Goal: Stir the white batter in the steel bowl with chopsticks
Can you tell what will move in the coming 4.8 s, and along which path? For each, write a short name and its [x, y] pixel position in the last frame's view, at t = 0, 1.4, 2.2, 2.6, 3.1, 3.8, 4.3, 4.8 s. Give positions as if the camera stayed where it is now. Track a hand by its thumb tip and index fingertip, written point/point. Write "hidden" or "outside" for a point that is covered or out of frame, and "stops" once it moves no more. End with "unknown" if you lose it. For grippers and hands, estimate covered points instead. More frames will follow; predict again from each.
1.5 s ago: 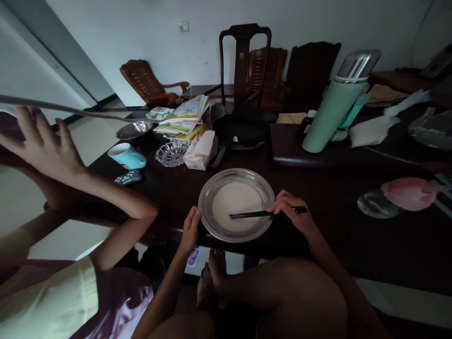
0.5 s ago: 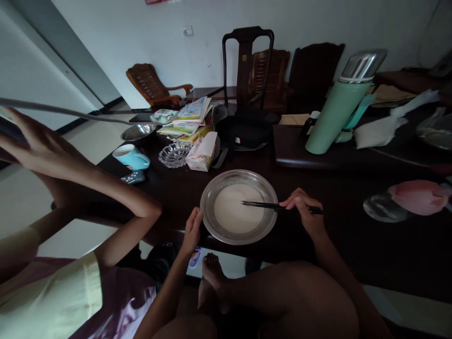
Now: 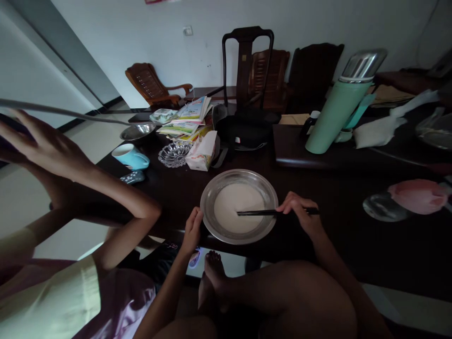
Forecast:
right hand: [290, 201]/[283, 215] [289, 201]/[283, 215] [284, 204]/[280, 216] [280, 205]/[277, 214] [294, 198]/[288, 214] [290, 200]/[285, 214] [283, 205]/[279, 214] [292, 198]/[287, 214]

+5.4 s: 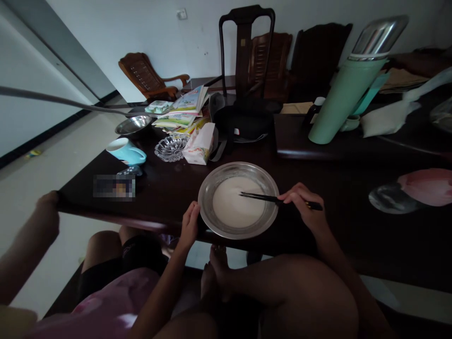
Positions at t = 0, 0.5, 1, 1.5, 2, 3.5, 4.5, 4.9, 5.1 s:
pair of black chopsticks: [281, 200] [277, 207] [277, 200] [279, 206] [279, 199] [275, 208] [274, 208] [273, 202] [282, 207]
right hand: [289, 194]/[284, 206] [287, 200]/[282, 212] [286, 196]/[281, 207] [287, 197]/[283, 211] [286, 196]/[281, 205] [285, 198]/[282, 212] [285, 200]/[281, 212] [282, 200]/[278, 209] [290, 195]/[284, 209]

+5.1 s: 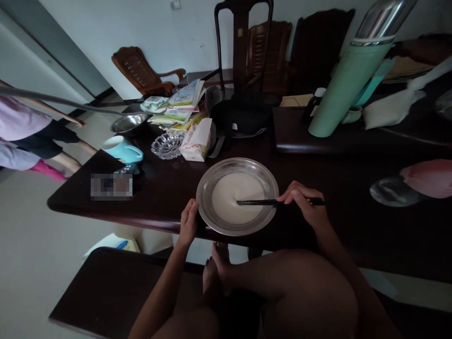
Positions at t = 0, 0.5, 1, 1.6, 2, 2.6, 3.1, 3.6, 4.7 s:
pair of black chopsticks: [280, 202] [275, 196] [277, 202] [284, 201] [276, 204] [281, 201] [271, 200] [280, 202] [270, 203]
right hand: [288, 190]/[283, 205] [283, 193]/[279, 203] [285, 193]/[281, 206] [291, 189]/[285, 204] [285, 195]/[280, 208] [288, 191]/[282, 205] [280, 197]/[276, 206] [287, 192]/[282, 206] [280, 197]/[277, 207]

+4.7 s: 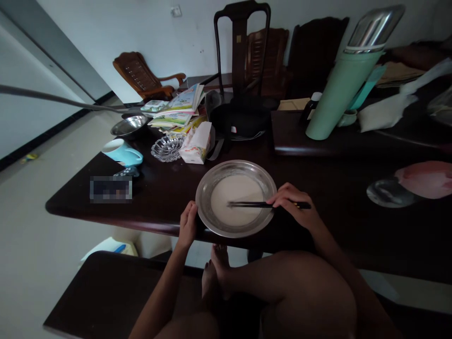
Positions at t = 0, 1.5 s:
pair of black chopsticks: [270, 204] [279, 197]
right hand: [280, 199]/[276, 208] [289, 190]/[279, 198]

